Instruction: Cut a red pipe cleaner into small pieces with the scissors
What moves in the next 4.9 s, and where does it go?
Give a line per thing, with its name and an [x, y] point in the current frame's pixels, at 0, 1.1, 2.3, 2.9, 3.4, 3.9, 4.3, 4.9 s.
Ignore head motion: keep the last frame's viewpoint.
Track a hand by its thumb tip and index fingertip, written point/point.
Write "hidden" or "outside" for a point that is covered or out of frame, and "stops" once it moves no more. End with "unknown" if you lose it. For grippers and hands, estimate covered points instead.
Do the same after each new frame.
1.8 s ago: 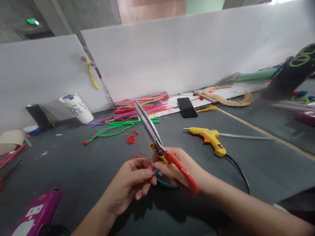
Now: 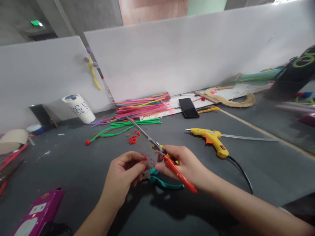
scissors with red and yellow handles: [162, 153] [160, 164] [164, 155] [165, 147] [164, 145] [162, 147] [162, 147] [160, 148]
small red pipe cleaner piece: [146, 159] [129, 151] [133, 153] [124, 145] hidden hidden hidden hidden
small red pipe cleaner piece: hidden hidden hidden [133, 162] [133, 162] [135, 162] [135, 155] [142, 155]
left hand: [146, 163]/[144, 163] [130, 158]/[130, 157] [134, 156]/[133, 156] [125, 146]/[125, 150] [125, 150]/[128, 149] [134, 160]/[138, 164] [134, 151]/[138, 154] [142, 155]/[140, 153]
right hand: [157, 169]/[165, 168] [160, 176]/[171, 171] [160, 166]/[174, 169] [164, 159]/[178, 162] [162, 156]/[176, 160] [161, 158]/[173, 163] [161, 158]/[172, 162] [159, 160]/[170, 164]

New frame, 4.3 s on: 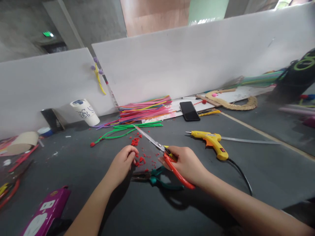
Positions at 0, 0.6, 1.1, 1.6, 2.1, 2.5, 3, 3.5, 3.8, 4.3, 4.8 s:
scissors with red and yellow handles: [162, 149] [160, 150] [158, 158] [161, 156] [160, 156] [159, 161] [160, 164] [160, 164] [159, 164] [159, 161] [164, 150]
small red pipe cleaner piece: [136, 156] [144, 156] [153, 162] [153, 163] [153, 163] [135, 151] [130, 152] [129, 152] [129, 151] [133, 153] [155, 168]
left hand: [135, 153]/[139, 155] [143, 157]/[141, 155] [154, 164]/[153, 160] [155, 168]/[155, 163] [153, 169]/[154, 170] [137, 155]/[134, 153] [132, 155]/[128, 153] [132, 155]/[129, 153] [132, 154]/[130, 153] [134, 154]/[133, 154] [156, 170]/[154, 172]
right hand: [161, 159]/[172, 163] [159, 161]/[170, 165] [159, 173]/[160, 172] [161, 169]/[162, 168] [156, 168]/[162, 169] [155, 177]/[165, 166] [157, 178]/[167, 170] [155, 180]/[169, 174] [156, 175]/[169, 173] [161, 171]/[171, 174] [156, 168]/[159, 169]

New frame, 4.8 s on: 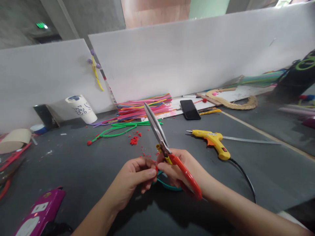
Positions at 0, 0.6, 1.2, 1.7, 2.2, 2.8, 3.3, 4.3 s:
scissors with red and yellow handles: [166, 150] [162, 156] [161, 164] [161, 163] [160, 163] stops
small red pipe cleaner piece: [157, 168] [155, 164] [133, 151] [131, 152] [129, 150] [129, 150] stops
left hand: [157, 170]/[155, 173] [158, 174]/[160, 173] [133, 156]/[132, 154] [132, 156]/[131, 153] [133, 155]/[132, 154] [132, 154]/[132, 153] [132, 155]/[130, 154] [131, 154]/[128, 153]
right hand: [157, 168]/[161, 169] [159, 169]/[163, 171] [158, 180]/[171, 172] [160, 175]/[170, 170] [159, 174]/[170, 170] [158, 173]/[171, 171] [158, 174]/[171, 171] [154, 179]/[169, 172]

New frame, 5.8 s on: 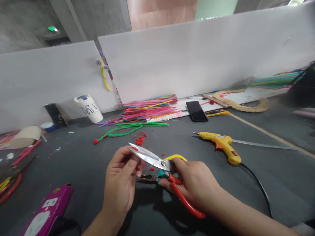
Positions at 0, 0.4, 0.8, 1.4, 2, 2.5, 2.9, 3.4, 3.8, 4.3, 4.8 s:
scissors with red and yellow handles: [164, 165] [164, 163] [172, 156] [171, 158] [170, 156] [170, 156] [170, 155] [169, 158] [167, 157] [172, 157] [169, 163]
small red pipe cleaner piece: [135, 149] [136, 149] [154, 159] hidden hidden hidden hidden hidden hidden [152, 159] [141, 151]
left hand: [139, 154]/[137, 153] [139, 154]/[136, 152] [155, 162]/[154, 162] [162, 180]/[167, 182] [162, 168]/[159, 178] [162, 175]/[169, 174] [161, 178]/[167, 179] [162, 176]/[168, 174] [160, 178]/[167, 177] [149, 157]/[148, 158] [140, 157]/[141, 155]
right hand: [160, 182]/[175, 175] [164, 174]/[176, 175] [172, 169]/[175, 175] [168, 174]/[172, 178] [170, 171]/[176, 175] [169, 171]/[172, 174] [169, 171]/[173, 174] [168, 170]/[169, 174] [169, 172]/[172, 176] [164, 173]/[176, 169] [166, 180]/[178, 170]

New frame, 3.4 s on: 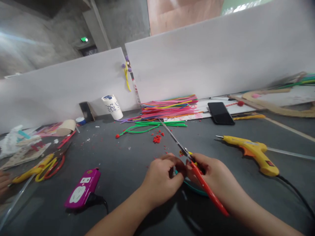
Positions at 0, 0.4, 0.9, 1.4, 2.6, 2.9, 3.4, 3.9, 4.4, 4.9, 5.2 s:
scissors with red and yellow handles: [188, 157] [186, 156] [193, 156] [188, 162] [188, 164] [187, 162] [198, 150] [191, 152] [196, 151] [189, 154] [186, 161]
small red pipe cleaner piece: hidden hidden [172, 155] [162, 147] [160, 145] [159, 144] [184, 168] [184, 167] [178, 161] [171, 154] [160, 147]
left hand: [181, 174]/[187, 173] [179, 175]/[186, 175] [169, 154]/[168, 154] [161, 152]/[162, 150] [164, 150]/[164, 150] [164, 150]/[162, 149] [187, 172]/[184, 174] [185, 172]/[184, 170] [178, 163]/[176, 165] [171, 157]/[170, 155] [161, 151]/[161, 150]
right hand: [188, 168]/[189, 173] [189, 170]/[192, 175] [184, 170]/[197, 169] [185, 178]/[198, 171] [184, 175]/[199, 173] [188, 173]/[202, 175] [188, 166]/[188, 167] [190, 172]/[193, 172] [189, 167]/[193, 169] [182, 173]/[196, 173] [181, 178]/[195, 169]

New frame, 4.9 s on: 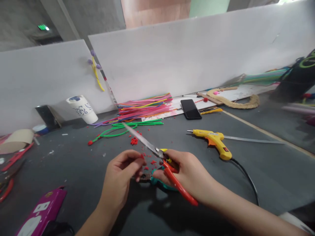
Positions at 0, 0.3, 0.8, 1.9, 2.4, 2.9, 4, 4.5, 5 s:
scissors with red and yellow handles: [160, 154] [159, 161] [158, 163] [156, 163] [156, 163] [155, 164] [166, 148] [162, 151] [160, 151]
small red pipe cleaner piece: [143, 157] [130, 151] [127, 151] [125, 150] [124, 150] [124, 150] [153, 167] [156, 170] [158, 172]
left hand: [143, 160]/[141, 158] [131, 156]/[130, 156] [130, 153]/[130, 154] [127, 154]/[127, 154] [127, 154]/[127, 155] [127, 153]/[128, 154] [154, 169]/[152, 173] [156, 168]/[157, 170] [159, 173]/[157, 176]
right hand: [153, 175]/[167, 172] [154, 180]/[168, 167] [158, 175]/[169, 171] [156, 175]/[167, 171] [155, 175]/[167, 171] [150, 178]/[166, 173] [158, 168]/[159, 169] [160, 171]/[162, 172] [163, 172]/[164, 173]

